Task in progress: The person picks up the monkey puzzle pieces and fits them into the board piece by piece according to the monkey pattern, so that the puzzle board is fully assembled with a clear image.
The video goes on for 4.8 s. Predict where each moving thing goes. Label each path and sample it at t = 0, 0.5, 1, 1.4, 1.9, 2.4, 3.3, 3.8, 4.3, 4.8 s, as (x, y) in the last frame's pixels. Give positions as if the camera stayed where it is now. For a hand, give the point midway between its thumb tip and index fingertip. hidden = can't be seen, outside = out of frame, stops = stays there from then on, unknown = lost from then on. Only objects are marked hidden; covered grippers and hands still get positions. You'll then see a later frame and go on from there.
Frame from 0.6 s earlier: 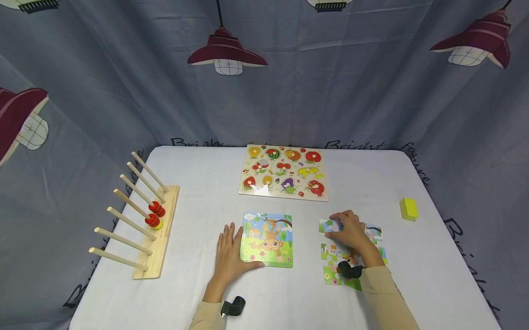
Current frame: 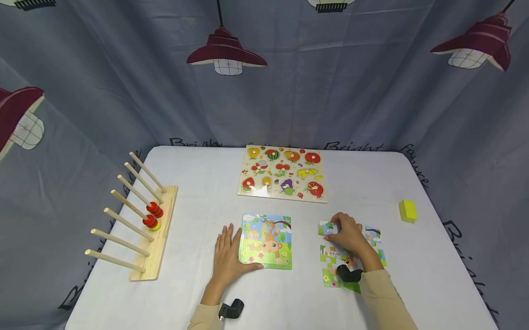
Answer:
blue sky and cloud corner puzzle piece: (327, 227) (325, 230) (293, 227) (265, 227) (253, 226) (253, 225) stops
right hand: (334, 230) (333, 227) (304, 225) (275, 224) (261, 222) (261, 221) (260, 220) (259, 222) (257, 225) (253, 245)

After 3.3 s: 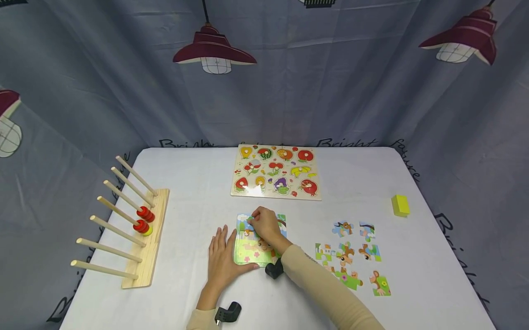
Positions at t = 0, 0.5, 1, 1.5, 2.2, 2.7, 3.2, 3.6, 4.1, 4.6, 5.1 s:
right hand: (255, 220) (254, 222) (252, 226) (248, 246) (253, 238) (305, 219) (349, 220) (349, 225) (349, 228) (352, 228) (355, 232)

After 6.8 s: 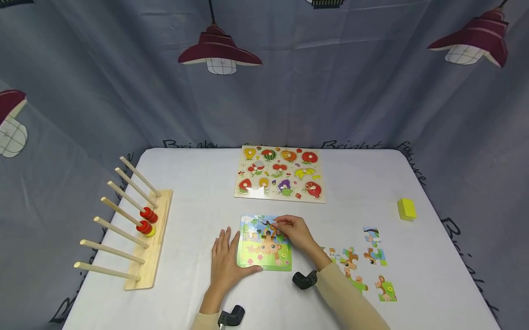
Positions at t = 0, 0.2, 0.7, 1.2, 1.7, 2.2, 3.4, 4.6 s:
right hand: (279, 224) (276, 223) (275, 222) (274, 222) (273, 224) (257, 243) (259, 238) (395, 231)

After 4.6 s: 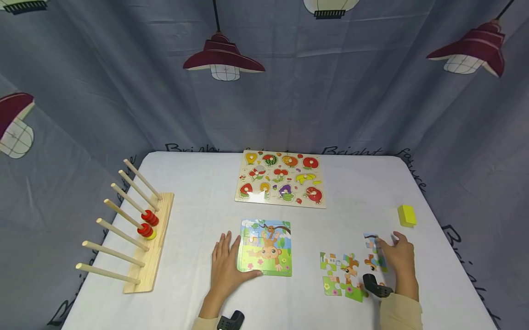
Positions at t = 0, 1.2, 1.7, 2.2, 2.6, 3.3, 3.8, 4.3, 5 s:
corner puzzle piece with branch tip and leaves: (373, 242) (374, 240) (376, 243) (356, 228) (306, 228) (281, 231) stops
right hand: (395, 238) (381, 241) (387, 239) (367, 223) (315, 223) (287, 229) stops

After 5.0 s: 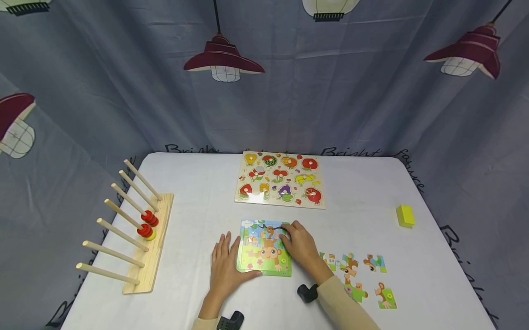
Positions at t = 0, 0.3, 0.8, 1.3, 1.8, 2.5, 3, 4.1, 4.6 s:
green edge puzzle piece with small houses: (329, 260) (329, 260) (329, 260) (329, 260) (329, 260) (329, 260) (331, 262) (264, 249) (251, 244)
right hand: (286, 232) (281, 243) (272, 251) (303, 239) (343, 252) (338, 262) (339, 263) (273, 249) (260, 241)

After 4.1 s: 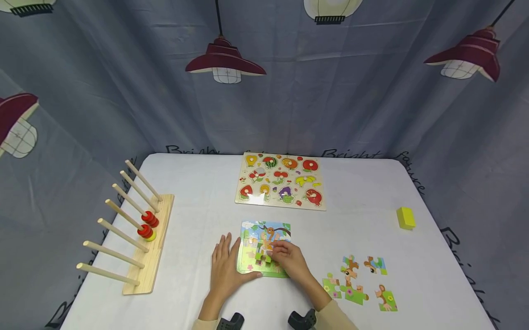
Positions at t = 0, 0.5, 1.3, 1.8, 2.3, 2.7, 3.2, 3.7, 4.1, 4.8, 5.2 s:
green edge puzzle piece with small houses: (264, 250) (252, 245) stops
right hand: (274, 251) (261, 242) (260, 243) (260, 246) (251, 260) (250, 264) (250, 263) (249, 258) (248, 258) (324, 242) (364, 260)

